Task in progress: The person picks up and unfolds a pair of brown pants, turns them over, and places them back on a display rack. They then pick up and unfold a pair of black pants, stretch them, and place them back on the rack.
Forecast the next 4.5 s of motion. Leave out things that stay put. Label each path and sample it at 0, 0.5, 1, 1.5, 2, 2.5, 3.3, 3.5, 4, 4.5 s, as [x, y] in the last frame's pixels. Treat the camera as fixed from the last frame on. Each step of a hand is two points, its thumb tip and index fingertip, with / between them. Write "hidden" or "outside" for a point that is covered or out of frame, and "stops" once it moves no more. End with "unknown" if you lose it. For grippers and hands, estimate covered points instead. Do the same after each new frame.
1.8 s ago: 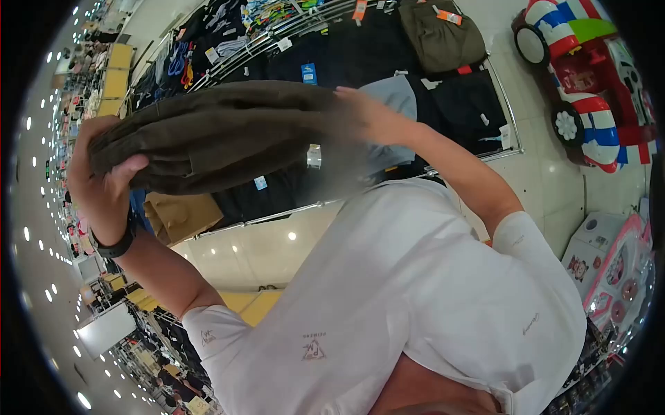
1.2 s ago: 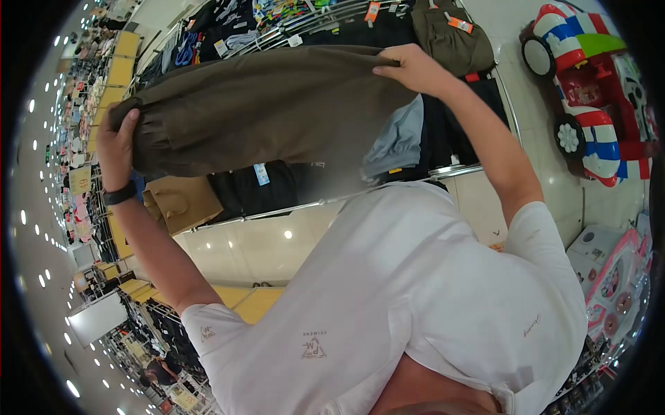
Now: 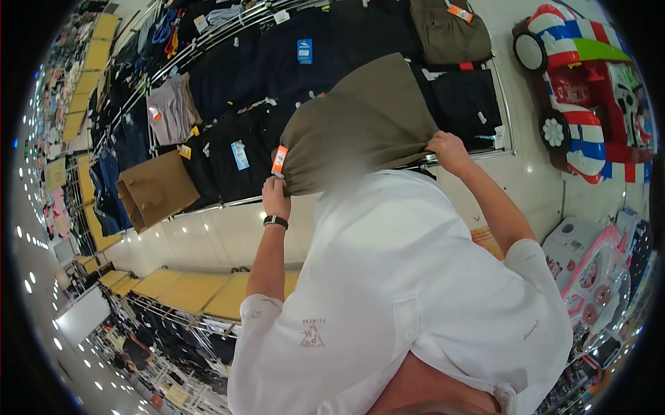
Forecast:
left hand: [282, 190]/[284, 185] [267, 185]/[264, 177] [238, 163]/[234, 150] [273, 129]/[264, 132] [285, 138]/[280, 145] [321, 163]/[320, 156] [335, 167]/[332, 156] [333, 169]/[332, 161] [333, 166]/[331, 159] [314, 147]/[311, 152]
right hand: [437, 151]/[429, 150] [445, 131]/[438, 129] [476, 66]/[465, 57] [427, 119]/[438, 103] [414, 127]/[424, 137] [429, 145]/[433, 142] [427, 149]/[437, 134] [427, 146]/[432, 129] [442, 132]/[429, 121] [426, 101]/[427, 110]

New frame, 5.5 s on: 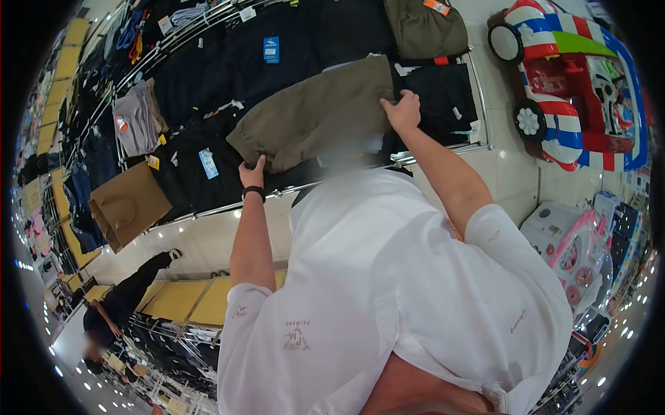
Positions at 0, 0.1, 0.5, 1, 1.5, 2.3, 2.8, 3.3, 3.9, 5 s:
olive-brown pants with orange tag: [315, 114] [314, 114] [313, 115] [314, 114] [317, 115] [354, 92] [348, 93] [346, 115] [395, 118] [448, 139]
left hand: [264, 155]/[245, 161] [263, 155]/[244, 160] [261, 154]/[250, 158] [250, 151]/[245, 155] [249, 137]/[245, 146] [380, 126]/[365, 99] [359, 124]/[344, 95] [338, 125]/[336, 103] [377, 137]/[381, 116] [421, 135]/[418, 98]
right hand: [382, 102]/[403, 95] [381, 101]/[400, 93] [377, 103]/[390, 99] [380, 100]/[402, 98] [384, 97]/[387, 96] [371, 93]/[359, 86] [350, 106]/[339, 88] [358, 95]/[344, 95] [395, 105]/[378, 95] [459, 136]/[431, 113]

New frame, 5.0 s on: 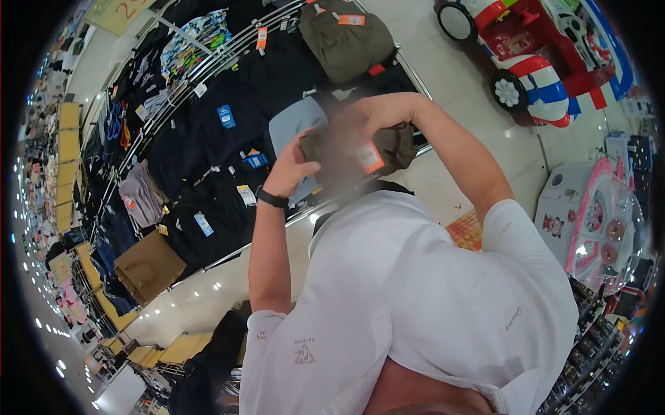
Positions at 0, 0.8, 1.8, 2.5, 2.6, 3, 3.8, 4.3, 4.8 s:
olive-brown pants with orange tag: [355, 154] [355, 144] [348, 61] [344, 55] [343, 55] [338, 45] [339, 44] [346, 47] [350, 49]
left hand: [319, 163]/[316, 128] [326, 126]/[329, 119] [318, 58]/[313, 54] [315, 42]/[308, 45] [314, 41]/[305, 41] [340, 118]/[335, 116] [375, 170]/[372, 169] [376, 170]/[375, 169] [378, 168]/[377, 173]
right hand: [363, 147]/[334, 136] [378, 118]/[367, 113] [373, 32]/[367, 15] [362, 57]/[349, 36] [360, 57]/[348, 36] [350, 49]/[338, 30] [347, 54]/[337, 42] [360, 65]/[349, 52] [367, 73]/[356, 67]

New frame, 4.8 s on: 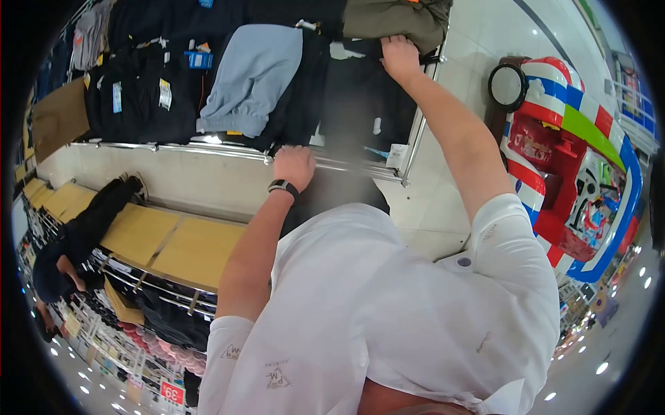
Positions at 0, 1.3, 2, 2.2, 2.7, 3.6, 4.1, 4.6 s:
right hand: [387, 54]/[382, 39] [361, 42]/[368, 42] outside outside [371, 26]/outside [383, 162]/[392, 136] [378, 172]/[390, 151] [391, 183]/[391, 159]

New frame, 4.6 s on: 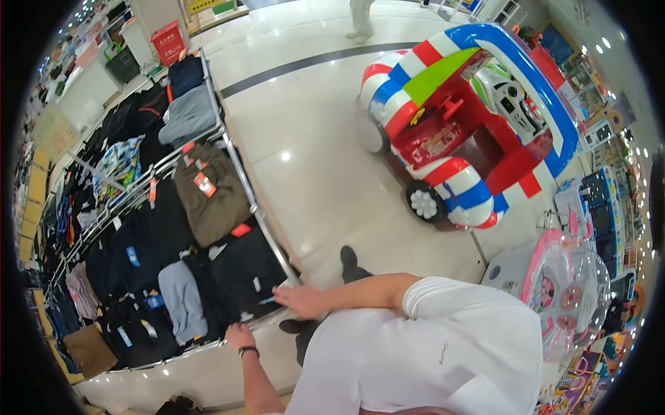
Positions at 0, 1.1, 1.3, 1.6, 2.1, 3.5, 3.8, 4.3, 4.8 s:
olive-brown pants with orange tag: [213, 200] [215, 201] [219, 203] [218, 210] [220, 210] [218, 210] [223, 213] [217, 202] [213, 188]
left hand: [243, 326]/[241, 327] [226, 218]/[221, 221] [230, 208]/[221, 216] [232, 214]/[226, 223] [220, 227]/[227, 239] [224, 211]/[215, 223] [212, 216]/[215, 228] [213, 213]/[215, 222] [215, 199]/[208, 215]
right hand: [293, 312]/[277, 298] [224, 170]/[218, 158] [218, 174]/[216, 162] [224, 177]/[214, 178] [215, 160]/[207, 155] [215, 172]/[190, 172] [211, 178]/[190, 172] [201, 167]/[192, 160] [197, 157]/[191, 160]

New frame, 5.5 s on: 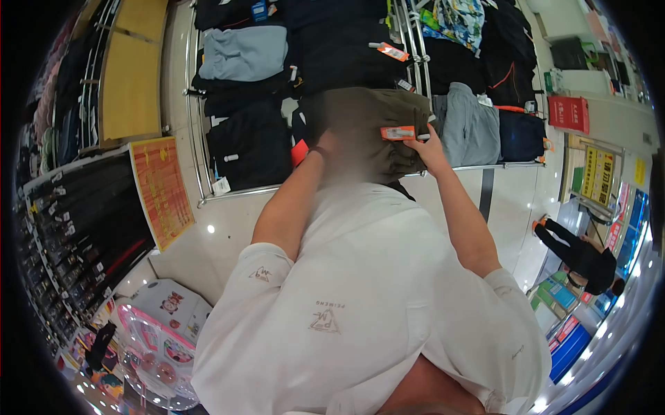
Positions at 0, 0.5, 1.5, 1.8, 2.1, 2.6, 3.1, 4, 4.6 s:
olive-brown pants with orange tag: [369, 133] [348, 129] [340, 133] stops
left hand: [353, 138]/[349, 125] [330, 136]/[324, 132] [315, 126]/[291, 106] [343, 131]/[335, 102] [342, 135]/[331, 108] [337, 154]/[328, 127] [325, 145]/[313, 128] [305, 171]/[299, 172] [310, 176]/[300, 171]
right hand: [406, 140]/[421, 123] [381, 136]/[400, 122] [394, 130]/[400, 102] [371, 136]/[371, 111] [374, 138]/[374, 111] [371, 140]/[372, 115] [381, 147]/[390, 123] [411, 166]/[421, 147] [415, 166]/[422, 148]

